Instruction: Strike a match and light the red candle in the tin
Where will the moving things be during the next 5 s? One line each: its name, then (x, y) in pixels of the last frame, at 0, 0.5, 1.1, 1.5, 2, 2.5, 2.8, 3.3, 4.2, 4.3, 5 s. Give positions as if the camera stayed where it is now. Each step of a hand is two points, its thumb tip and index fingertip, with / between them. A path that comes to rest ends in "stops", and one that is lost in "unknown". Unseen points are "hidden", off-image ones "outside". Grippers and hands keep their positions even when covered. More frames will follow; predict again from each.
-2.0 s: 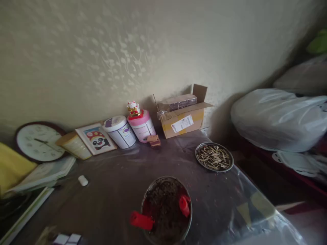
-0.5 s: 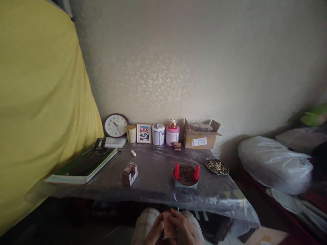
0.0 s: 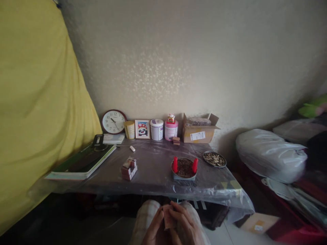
reddish-brown matchbox: (169, 216) (171, 215) (169, 216) (171, 226) (173, 230) (173, 232) (173, 232) (172, 228) (173, 227) (173, 227) (174, 215)
left hand: (164, 211)/(167, 207) (166, 211)/(170, 204) (164, 212)/(170, 206) (167, 217)/(173, 215) (169, 219)/(175, 216) (169, 221)/(175, 219) (169, 222)/(174, 218) (167, 220)/(172, 211) (168, 219)/(173, 212) (168, 219)/(173, 211) (169, 209)/(173, 203)

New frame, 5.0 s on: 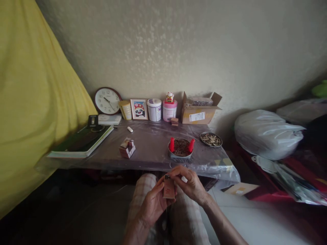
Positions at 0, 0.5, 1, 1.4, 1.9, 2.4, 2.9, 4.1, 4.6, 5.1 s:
reddish-brown matchbox: (169, 188) (169, 183) (169, 179) (167, 172) (170, 171) (171, 172) (176, 169) (172, 168) (173, 169) (176, 169)
wooden matchstick: hidden hidden (169, 168) (180, 160) hidden hidden hidden (188, 163) (190, 163) (187, 164)
left hand: (165, 183)/(168, 178) (165, 178)/(167, 173) (164, 175)/(168, 170) (163, 168)/(167, 161) (165, 167)/(169, 159) (166, 167)/(170, 163) (169, 169)/(172, 161) (170, 170)/(172, 165) (173, 171)/(176, 165) (176, 172)/(177, 167)
right hand: (172, 175)/(170, 179) (172, 171)/(170, 174) (172, 167)/(170, 170) (185, 160)/(185, 160) unknown

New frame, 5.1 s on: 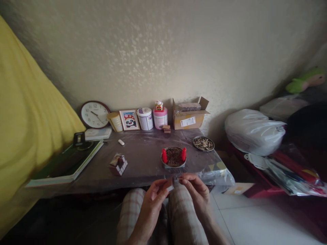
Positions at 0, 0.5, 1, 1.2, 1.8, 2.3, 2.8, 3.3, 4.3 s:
reddish-brown matchbox: (168, 185) (168, 188) (169, 187) (172, 187) (172, 188) (175, 189) (175, 189) (176, 188) (182, 185)
wooden matchstick: (178, 178) (175, 184) (176, 186) (178, 186) (179, 187) (181, 187) (182, 187) (183, 186) (206, 174)
left hand: (167, 189)/(169, 182) (166, 192)/(168, 184) (168, 191)/(170, 185) (170, 192)/(173, 185) (171, 192)/(172, 185) (171, 191)/(173, 184) (173, 192)/(175, 184) (174, 192)/(175, 186) (178, 187)/(180, 184)
right hand: (184, 181)/(183, 179) (181, 189)/(178, 187) (182, 190)/(178, 189) (184, 191)/(180, 190) (185, 191)/(181, 191) (188, 192)/(184, 192) (188, 192)/(185, 193) (189, 193)/(185, 193) (208, 175)/(206, 175)

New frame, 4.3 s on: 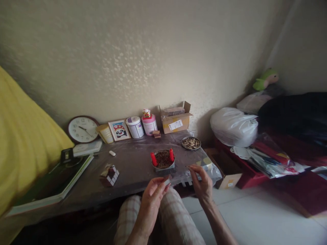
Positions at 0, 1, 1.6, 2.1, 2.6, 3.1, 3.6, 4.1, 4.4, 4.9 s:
reddish-brown matchbox: (166, 181) (168, 180) (153, 188) (150, 189) (149, 188) (148, 187) stops
wooden matchstick: (189, 168) (192, 164) (193, 155) (188, 153) (181, 151) (175, 149) (174, 148) stops
left hand: (163, 183)/(165, 180) (165, 181)/(168, 179) (149, 190)/(151, 187) (147, 190)/(149, 187) (146, 190)/(148, 187) (145, 189)/(147, 186) stops
right hand: (191, 169)/(189, 169) (193, 166)/(192, 167) (197, 155)/(195, 157) (192, 153)/(190, 156) (185, 150)/(184, 153) (179, 149)/(180, 151) (177, 148)/(177, 151) stops

